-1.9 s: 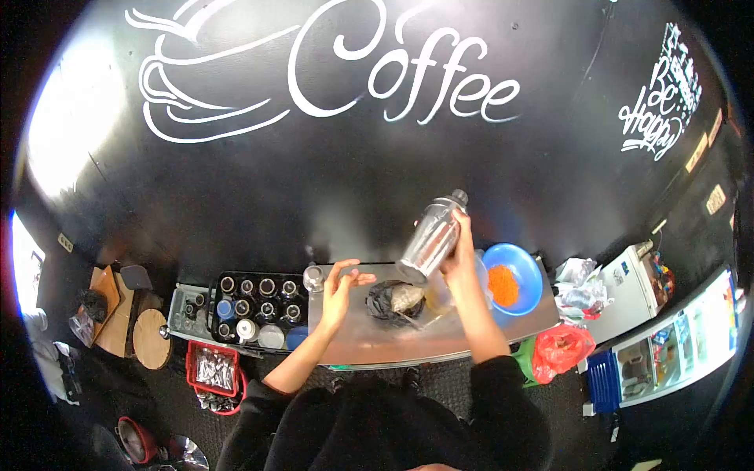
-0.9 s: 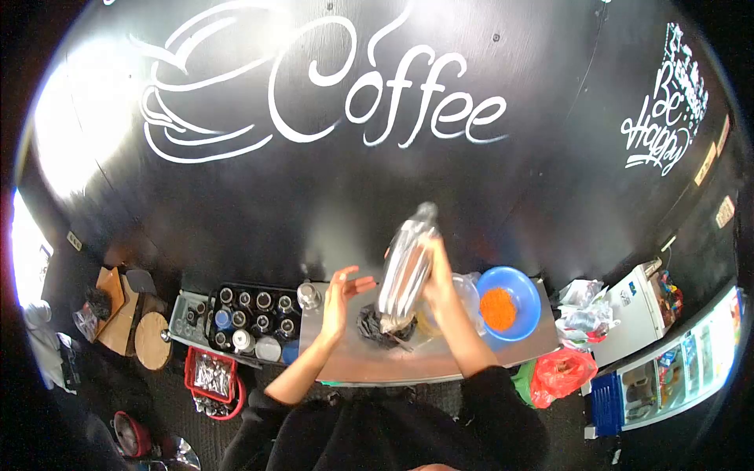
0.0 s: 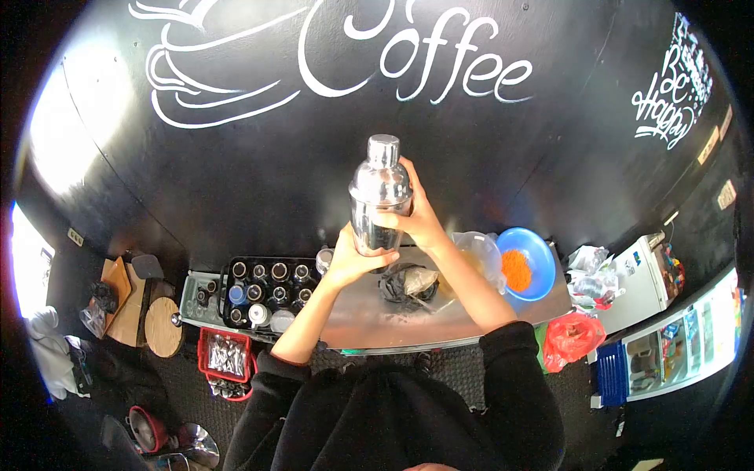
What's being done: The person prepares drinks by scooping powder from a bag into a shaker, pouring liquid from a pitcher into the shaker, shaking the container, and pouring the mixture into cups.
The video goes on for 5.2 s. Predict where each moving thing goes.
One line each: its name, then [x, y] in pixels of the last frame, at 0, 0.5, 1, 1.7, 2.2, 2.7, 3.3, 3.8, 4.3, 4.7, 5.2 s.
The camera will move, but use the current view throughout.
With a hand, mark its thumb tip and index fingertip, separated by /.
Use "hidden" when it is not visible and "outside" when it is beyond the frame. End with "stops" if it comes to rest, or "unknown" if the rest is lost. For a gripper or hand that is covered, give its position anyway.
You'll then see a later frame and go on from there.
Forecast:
steel cocktail shaker body: [378, 226] [378, 255] [379, 254] [389, 286] [395, 269] [396, 264] [403, 256] [398, 280] [368, 282] [364, 287] [370, 291]
steel cocktail shaker lid: [382, 171] [385, 202] [392, 204] [404, 223] [418, 210] [425, 202] [447, 198] [425, 227] [391, 240] [382, 253] [386, 259]
left hand: [396, 256]/[386, 225] [393, 285]/[388, 249] [399, 277]/[379, 241] [321, 248]/[294, 225] [330, 251]/[307, 226] [350, 255]/[357, 245] [354, 255]/[360, 248] [334, 251]/[344, 245] [377, 308]/[362, 241] [380, 306]/[363, 263] [384, 312]/[371, 266]
right hand: [381, 218]/[394, 154] [379, 243]/[377, 176] [374, 247]/[404, 195] [401, 252]/[409, 206] [432, 222]/[416, 200] [446, 216]/[431, 187] [447, 219]/[429, 195] [422, 263]/[417, 224] [376, 276]/[400, 235] [359, 283]/[388, 236] [367, 289]/[384, 243]

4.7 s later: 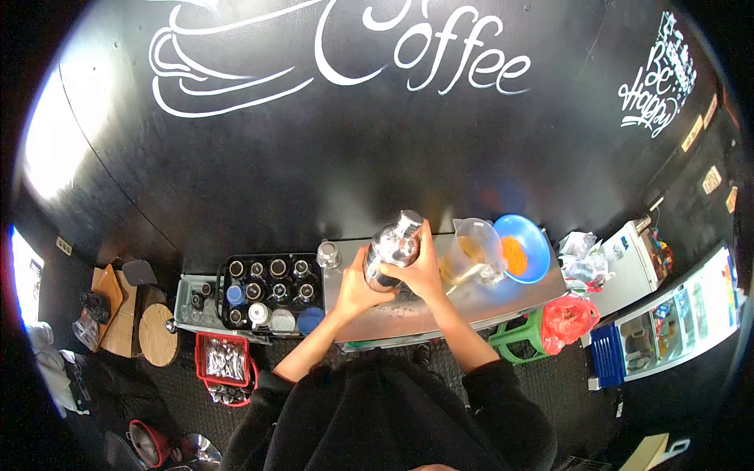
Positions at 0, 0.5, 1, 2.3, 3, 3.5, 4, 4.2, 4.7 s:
steel cocktail shaker body: [383, 271] [388, 274] [392, 304] [377, 293] [382, 301] [364, 290] [354, 298] [362, 295] [368, 294]
steel cocktail shaker lid: [401, 235] [406, 241] [405, 259] [399, 262] [409, 262] [400, 264] [389, 303] [387, 300] [391, 295]
left hand: [398, 289]/[378, 248] [402, 295]/[386, 251] [399, 314]/[396, 266] [381, 319]/[387, 272] [380, 332]/[392, 283] [375, 321]/[364, 273] [363, 314]/[348, 287] [372, 313]/[354, 284] [378, 308]/[358, 284]
right hand: [380, 266]/[405, 219] [388, 271]/[402, 226] [397, 292]/[399, 240] [394, 302]/[383, 250] [412, 301]/[396, 246] [409, 263]/[402, 253] [378, 304]/[386, 299] [376, 311]/[395, 294] [382, 305]/[395, 288]

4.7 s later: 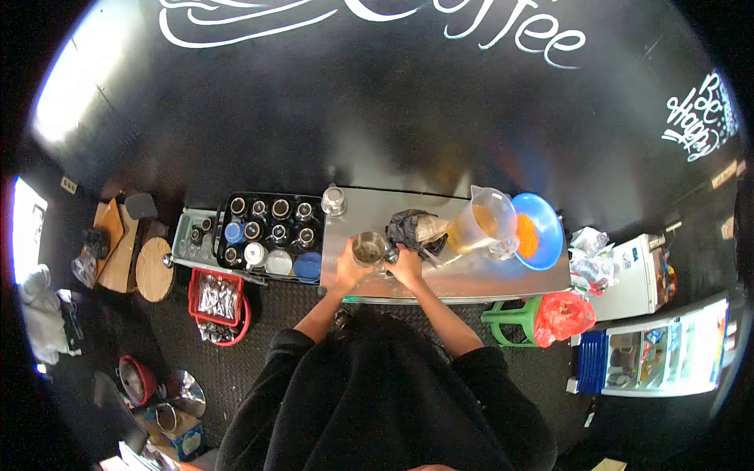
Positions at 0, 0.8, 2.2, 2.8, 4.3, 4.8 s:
steel cocktail shaker body: [369, 248] [369, 244] [365, 240] [374, 231] [377, 230] [384, 226]
black cup with white interior: [306, 238] [306, 238] [300, 244] [343, 248] [349, 252] [350, 252]
left hand: [377, 265]/[359, 236] [345, 273]/[340, 248] [298, 233]/[292, 238] [326, 234]/[319, 245] [326, 247]/[320, 251] [333, 261]/[331, 261]
right hand: [382, 263]/[398, 247] [362, 259]/[375, 225] [351, 252]/[377, 226] [363, 246]/[385, 218] [365, 244]/[389, 214] [369, 239]/[396, 214]

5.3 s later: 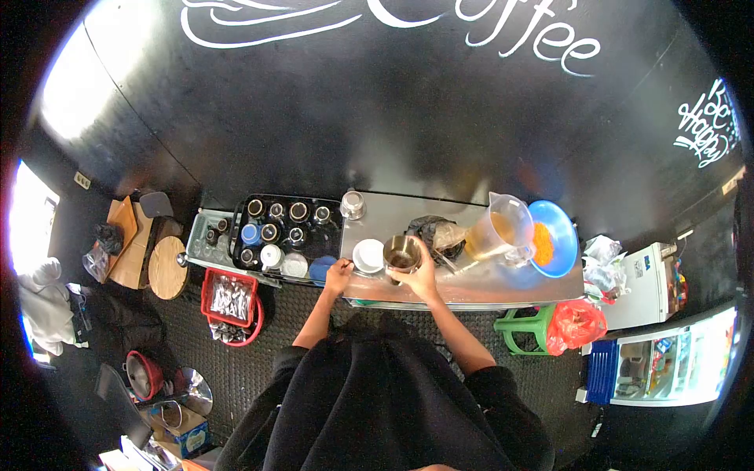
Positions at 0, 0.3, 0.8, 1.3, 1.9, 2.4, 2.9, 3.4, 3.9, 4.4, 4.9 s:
steel cocktail shaker body: [402, 256] [397, 269] [400, 266] [398, 267] [397, 266] stops
left hand: [352, 265]/[350, 265] [354, 266]/[352, 266] [361, 272]/[359, 271] stops
right hand: [390, 270]/[409, 237] [385, 283]/[405, 253] [392, 281]/[409, 249] [394, 283]/[405, 250] [395, 282]/[403, 249] [393, 284]/[401, 249] [392, 284]/[400, 249] [392, 287]/[400, 251] [390, 288]/[397, 251] stops

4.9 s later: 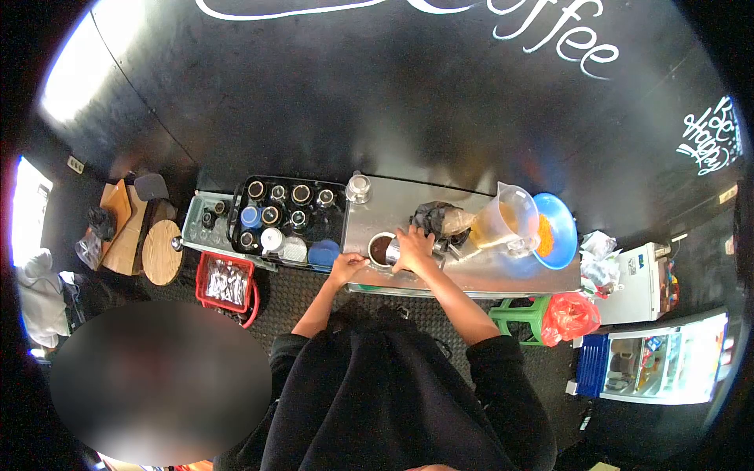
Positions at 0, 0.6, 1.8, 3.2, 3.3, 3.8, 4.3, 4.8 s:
steel cocktail shaker body: [398, 250] [409, 206] [406, 209] [406, 209] [406, 209] [406, 209] hidden hidden
black cup with white interior: [383, 250] [385, 250] [384, 251] [349, 310] [325, 336] [204, 428] [147, 450] outside
left hand: [368, 262]/[365, 262] [368, 262]/[365, 264] [367, 259]/[365, 257] [329, 330]/[325, 320] [309, 354]/[305, 343] [217, 440]/[210, 431] [169, 463]/[163, 459] outside
right hand: [397, 273]/[401, 233] [396, 223]/[416, 196] [380, 270]/[395, 231] [356, 329]/[345, 283] [336, 351]/[316, 309] [229, 436]/[188, 414] [165, 453]/[135, 440] outside

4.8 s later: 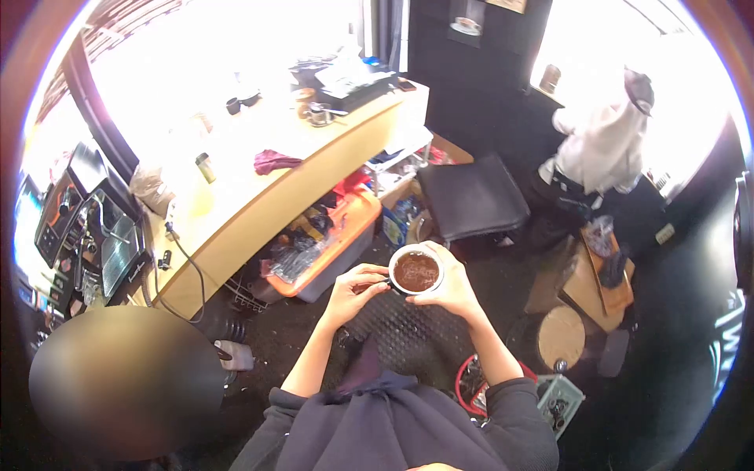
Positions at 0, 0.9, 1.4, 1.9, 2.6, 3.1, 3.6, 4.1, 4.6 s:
black cup with white interior: [416, 271] [275, 138] [261, 129] [252, 117] [250, 107] stops
left hand: [384, 288]/[389, 279] [262, 152]/[262, 150] [251, 143]/[251, 144] [243, 128]/[243, 129] [241, 116]/[239, 117] [244, 118]/[240, 114] [246, 115]/[233, 109] [259, 128]/[249, 122] [311, 163]/[317, 153]
right hand: [412, 300]/[424, 248] [277, 151]/[282, 126] [262, 138]/[263, 120] [253, 126]/[256, 108] [249, 114]/[257, 100] [250, 110]/[259, 96] [251, 116]/[263, 94] [260, 131]/[262, 118] [319, 174]/[328, 165]

